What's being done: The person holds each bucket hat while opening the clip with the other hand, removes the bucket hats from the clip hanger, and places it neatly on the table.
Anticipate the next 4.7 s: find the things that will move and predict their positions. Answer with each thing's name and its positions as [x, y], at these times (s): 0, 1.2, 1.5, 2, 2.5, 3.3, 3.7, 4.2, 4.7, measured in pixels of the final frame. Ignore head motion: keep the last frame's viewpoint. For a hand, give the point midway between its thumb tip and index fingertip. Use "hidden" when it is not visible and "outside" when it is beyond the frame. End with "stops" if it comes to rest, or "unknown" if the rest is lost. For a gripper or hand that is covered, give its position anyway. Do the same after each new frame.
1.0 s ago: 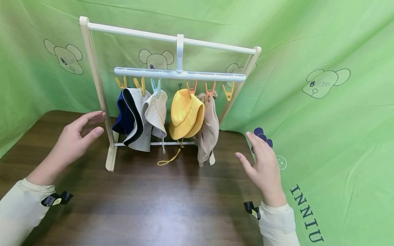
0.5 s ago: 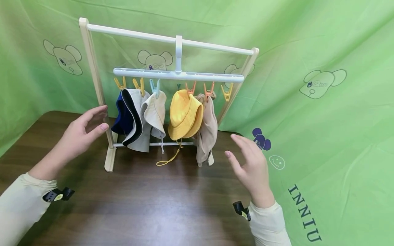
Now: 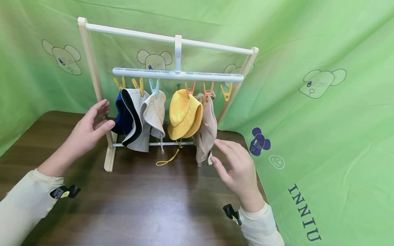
left hand: [121, 110] [126, 92] [126, 87] [127, 80] [127, 75] [131, 76] [132, 80] [136, 85] [139, 84]
right hand: [224, 149] [174, 159] [162, 159] [140, 159] [133, 155] [131, 153] [135, 143] [138, 134] [142, 130]

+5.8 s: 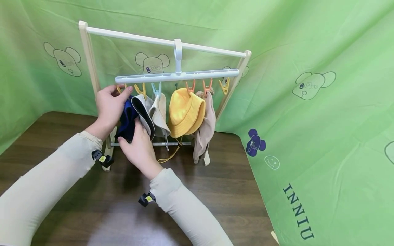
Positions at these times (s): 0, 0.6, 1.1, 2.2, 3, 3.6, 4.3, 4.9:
navy blue bucket hat: [127, 120] [126, 120] [127, 119] [128, 119] [129, 120] [131, 120] [134, 121] [136, 122]
right hand: [139, 126] [135, 125] [136, 128] [144, 130] [146, 131] [149, 132] [153, 134] [157, 132]

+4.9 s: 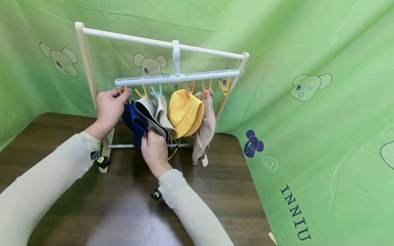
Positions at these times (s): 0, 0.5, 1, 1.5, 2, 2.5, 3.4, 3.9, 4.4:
navy blue bucket hat: [134, 123] [135, 124] [136, 124] [137, 125] [135, 126] [133, 128] [124, 142] [121, 152] [118, 157]
right hand: [156, 133] [158, 135] [160, 137] [161, 136] [161, 137] [159, 139] [154, 146] [150, 150] [145, 154]

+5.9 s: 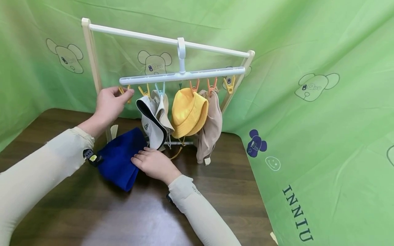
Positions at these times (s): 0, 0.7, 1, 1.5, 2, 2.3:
left hand: [142, 94] [141, 91] [141, 89] [140, 86] [141, 89] [142, 95]
right hand: [146, 160] [148, 167] [150, 168] [152, 169] [154, 168] [156, 167]

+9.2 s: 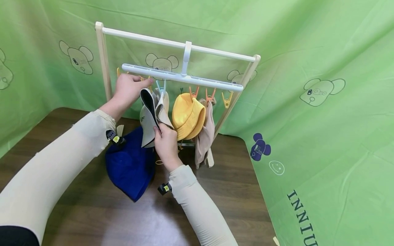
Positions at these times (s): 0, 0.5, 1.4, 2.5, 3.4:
gray bucket hat with black lining: [150, 118] [150, 119] [151, 120] [154, 123] [155, 125]
right hand: [166, 131] [168, 131] [170, 130] [175, 132] [178, 132]

